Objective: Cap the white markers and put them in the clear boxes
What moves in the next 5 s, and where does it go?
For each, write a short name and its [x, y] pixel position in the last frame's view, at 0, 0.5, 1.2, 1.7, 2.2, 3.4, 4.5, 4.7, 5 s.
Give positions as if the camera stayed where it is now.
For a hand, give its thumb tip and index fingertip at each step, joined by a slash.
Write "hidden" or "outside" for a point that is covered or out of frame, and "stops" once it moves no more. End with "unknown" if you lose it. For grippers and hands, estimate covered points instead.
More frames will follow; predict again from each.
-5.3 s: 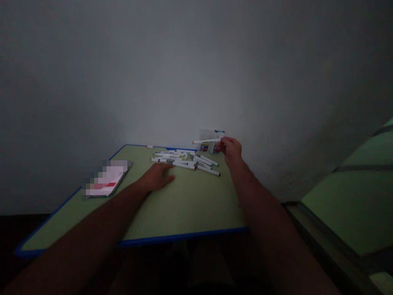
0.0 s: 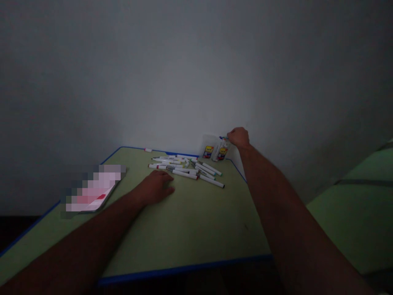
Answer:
white marker with red end: [186, 174] [186, 174] [186, 174] [186, 174] [184, 176] [185, 182] [197, 177] stops
white marker cap with red tip: [161, 167] [161, 167] [161, 167] [161, 167] [161, 167] [161, 172] [166, 174] stops
left hand: [174, 188]/[173, 180] [172, 186]/[171, 183] [154, 177]/[153, 171] [154, 178]/[153, 170] [155, 177]/[154, 168] [161, 173]/[161, 170] [167, 178]/[166, 174] stops
right hand: [230, 134]/[230, 135] [210, 158]/[209, 160] [203, 170]/[201, 169] [191, 179]/[190, 173] [189, 180]/[190, 177] [191, 184]/[191, 183] [194, 172]/[195, 175] stops

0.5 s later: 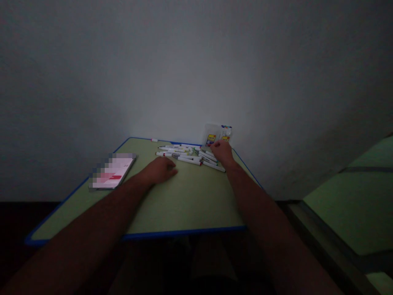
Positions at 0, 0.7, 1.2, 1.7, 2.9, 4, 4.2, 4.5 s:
white marker with red end: [190, 160] [190, 160] [190, 160] [188, 162] [189, 167] [200, 162] stops
left hand: [177, 171]/[176, 169] [161, 163]/[159, 159] [161, 164]/[159, 157] [162, 163]/[160, 156] [167, 161]/[166, 158] [173, 164]/[172, 161] stops
right hand: [212, 146]/[211, 148] [206, 157]/[204, 157] [195, 166]/[194, 161] [192, 167]/[194, 164] [195, 170]/[194, 169] [197, 159]/[198, 161] stops

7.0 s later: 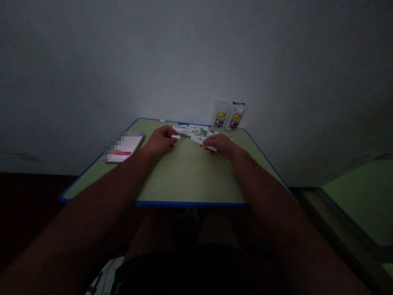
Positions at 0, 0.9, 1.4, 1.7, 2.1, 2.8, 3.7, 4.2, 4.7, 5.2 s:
white marker with red end: [203, 143] [200, 146] [200, 146] [200, 146] [195, 140] [195, 137] [198, 140] [198, 135] stops
white marker cap with red tip: [176, 137] [180, 140] [183, 142] [182, 142] [178, 139] [176, 138] [182, 136] [175, 134] stops
left hand: [176, 141]/[176, 136] [182, 145]/[181, 139] [183, 147]/[183, 141] [183, 146]/[183, 141] [179, 143]/[178, 138] [178, 142]/[177, 138] [185, 139]/[182, 135] [179, 137]/[178, 134] stops
right hand: [203, 144]/[202, 146] [201, 147]/[202, 150] [201, 147]/[202, 149] [200, 146]/[202, 147] [200, 145]/[202, 138] [201, 142]/[200, 135] [204, 146]/[201, 141] [205, 140]/[204, 135] stops

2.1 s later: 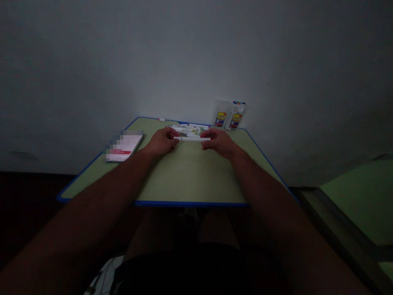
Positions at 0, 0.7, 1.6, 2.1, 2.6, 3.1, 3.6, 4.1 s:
white marker cap with red tip: [177, 138] [176, 137] [182, 135] [175, 133] [173, 132] [174, 134] stops
left hand: [179, 142]/[178, 138] [178, 141]/[177, 138] [185, 139]/[182, 134] [179, 136]/[178, 133] [175, 134]/[174, 130] [178, 136]/[176, 132] stops
right hand: [200, 145]/[202, 137] [201, 142]/[200, 134] [204, 146]/[201, 140] [205, 139]/[204, 134] stops

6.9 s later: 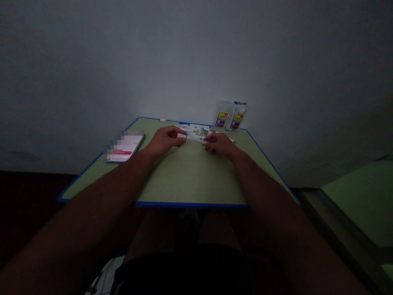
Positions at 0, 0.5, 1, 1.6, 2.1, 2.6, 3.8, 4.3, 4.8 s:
right hand: [203, 147]/[204, 142] [204, 143]/[203, 139] [202, 144]/[200, 136] [202, 142]/[200, 135] [205, 137]/[203, 134] [204, 138]/[207, 136] [207, 140]/[208, 139] stops

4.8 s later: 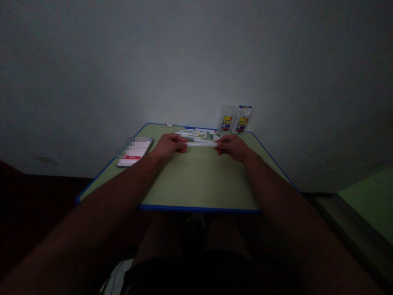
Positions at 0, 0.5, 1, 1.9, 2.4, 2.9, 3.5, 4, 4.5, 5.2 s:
white marker with red end: [203, 144] [201, 143] [203, 141] [203, 140] [200, 141] [204, 138] [234, 121] [267, 94] [260, 100] [246, 115]
white marker cap with red tip: [185, 144] [183, 142] [185, 142] [184, 140] [182, 141] [187, 141] [218, 128] [251, 106] [249, 112] hidden
left hand: [187, 146]/[187, 143] [188, 143]/[187, 141] [187, 147]/[187, 139] [185, 145]/[186, 138] [182, 147]/[184, 141] [186, 144]/[188, 140] [192, 153]/[193, 148] [193, 156]/[194, 152] stops
right hand: [214, 146]/[216, 144] [212, 147]/[214, 144] [215, 142]/[216, 140] [214, 145]/[213, 138] [211, 147]/[209, 138] [215, 134]/[216, 133] [246, 112]/[250, 113] [284, 83]/[289, 79] [274, 87]/[276, 84] [253, 107]/[253, 105]

